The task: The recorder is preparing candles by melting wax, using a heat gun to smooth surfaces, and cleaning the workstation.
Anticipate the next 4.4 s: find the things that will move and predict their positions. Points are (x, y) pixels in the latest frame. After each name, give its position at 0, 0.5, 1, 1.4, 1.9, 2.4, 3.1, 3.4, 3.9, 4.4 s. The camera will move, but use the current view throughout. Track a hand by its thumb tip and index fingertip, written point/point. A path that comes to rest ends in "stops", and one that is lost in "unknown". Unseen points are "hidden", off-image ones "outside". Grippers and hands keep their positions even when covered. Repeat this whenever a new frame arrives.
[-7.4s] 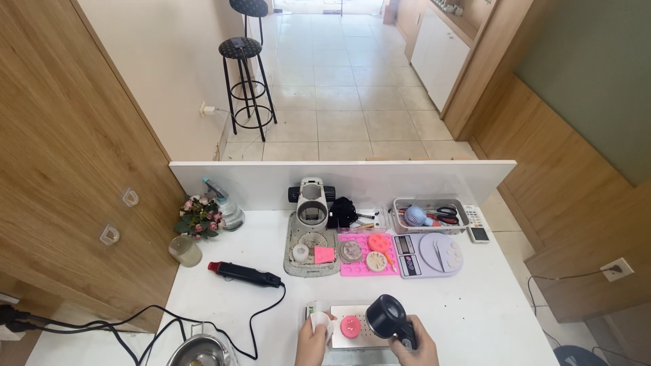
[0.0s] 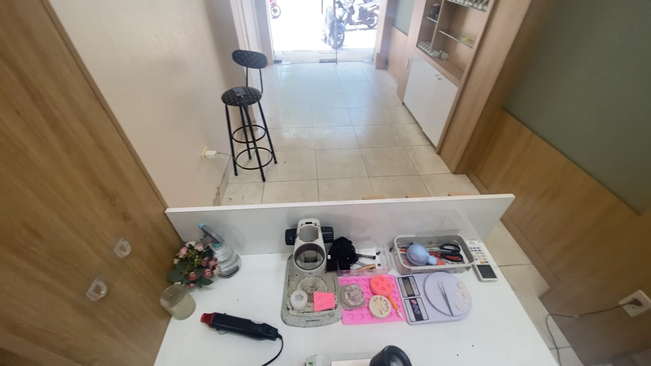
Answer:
black handheld fan: hidden hidden outside outside (382, 364) outside outside outside (387, 362) (390, 359)
white tissue: hidden hidden outside outside outside outside outside (315, 365) outside outside

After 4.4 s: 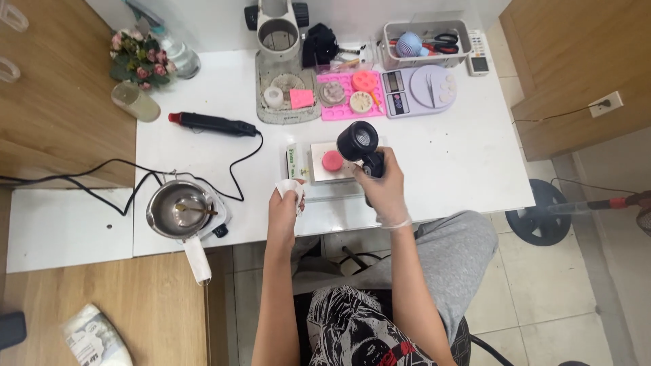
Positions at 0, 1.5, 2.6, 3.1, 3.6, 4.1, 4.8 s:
black handheld fan: (360, 144) (350, 161) (352, 156) (369, 153) (360, 160) (367, 159) (385, 144)
white tissue: (291, 189) (297, 167) (286, 168) (290, 170) (297, 170) (290, 171) (285, 164)
left hand: (293, 193)/(304, 184) (301, 165)/(311, 164) (288, 160)/(291, 162) (291, 164)/(292, 162) (294, 167)/(298, 165) (289, 163)/(291, 167) (290, 168)/(277, 167)
right hand: (355, 166)/(371, 155) (348, 178)/(358, 167) (344, 173)/(355, 167) (359, 172)/(369, 169) (357, 176)/(367, 168) (363, 179)/(369, 170) (379, 164)/(386, 156)

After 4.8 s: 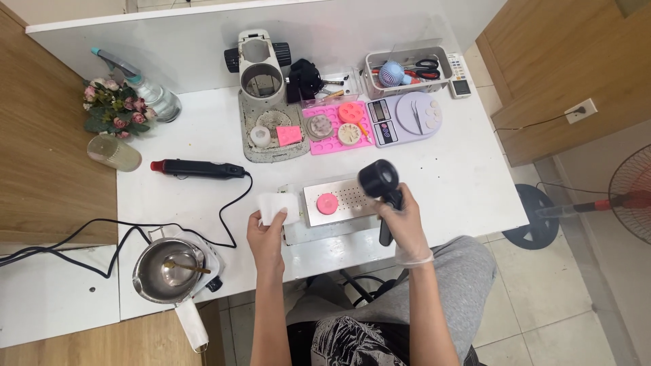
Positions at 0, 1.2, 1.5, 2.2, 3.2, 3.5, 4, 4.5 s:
black handheld fan: (380, 183) (372, 194) (362, 192) (349, 198) (349, 196) (346, 201) (340, 196) (329, 222)
white tissue: (278, 207) (260, 212) (262, 207) (264, 198) (271, 207) (271, 209) (268, 210) (257, 212)
left hand: (283, 212)/(269, 210) (272, 211)/(276, 212) (273, 207)/(278, 208) (272, 197)/(277, 199) (277, 207)/(284, 205) (278, 209)/(283, 207) (275, 209)/(281, 208) (264, 212)/(271, 211)
right hand: (377, 204)/(382, 194) (369, 211)/(371, 200) (357, 211)/(359, 201) (354, 212)/(355, 200) (345, 211)/(351, 204) (346, 214)/(350, 203) (331, 215)/(342, 206) (339, 234)/(340, 218)

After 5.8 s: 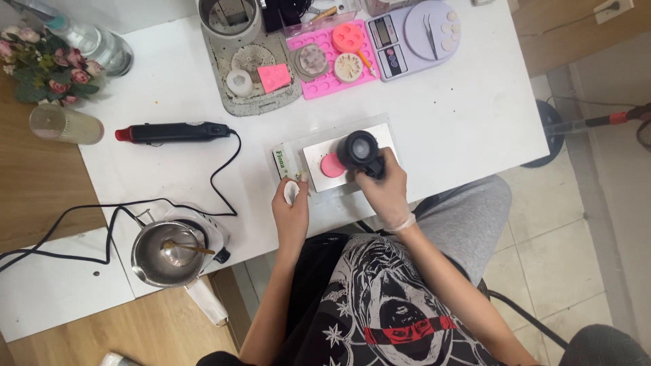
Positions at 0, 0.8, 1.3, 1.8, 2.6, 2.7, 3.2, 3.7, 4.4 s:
black handheld fan: (361, 154) (359, 161) (348, 164) stops
white tissue: (291, 191) (291, 185) (299, 185) (308, 186) (328, 186) (332, 189) (333, 187) (326, 174) (326, 175)
left hand: (304, 179)/(305, 191) (303, 173)/(302, 186) (308, 172)/(310, 165) (320, 176)/(322, 165) (347, 178)/(333, 161) (351, 184)/(335, 161) (347, 183)/(331, 157) stops
right hand: (361, 171)/(369, 159) (356, 174)/(365, 164) (349, 179)/(359, 170) (346, 183)/(355, 168) (342, 182)/(356, 170) (346, 186)/(356, 167) stops

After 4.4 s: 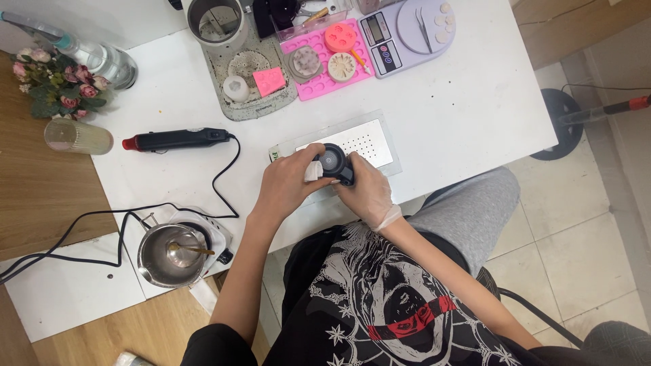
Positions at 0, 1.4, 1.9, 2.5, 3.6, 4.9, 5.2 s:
white tissue: (313, 171) (316, 173) (316, 174) (316, 173) (321, 187) (323, 192) (323, 192)
left hand: (333, 180)/(321, 150) (334, 182)/(323, 151) (333, 182)/(323, 149) (334, 183)/(326, 147) (318, 196)/(328, 159) (320, 188)/(327, 164) (321, 187)/(327, 164)

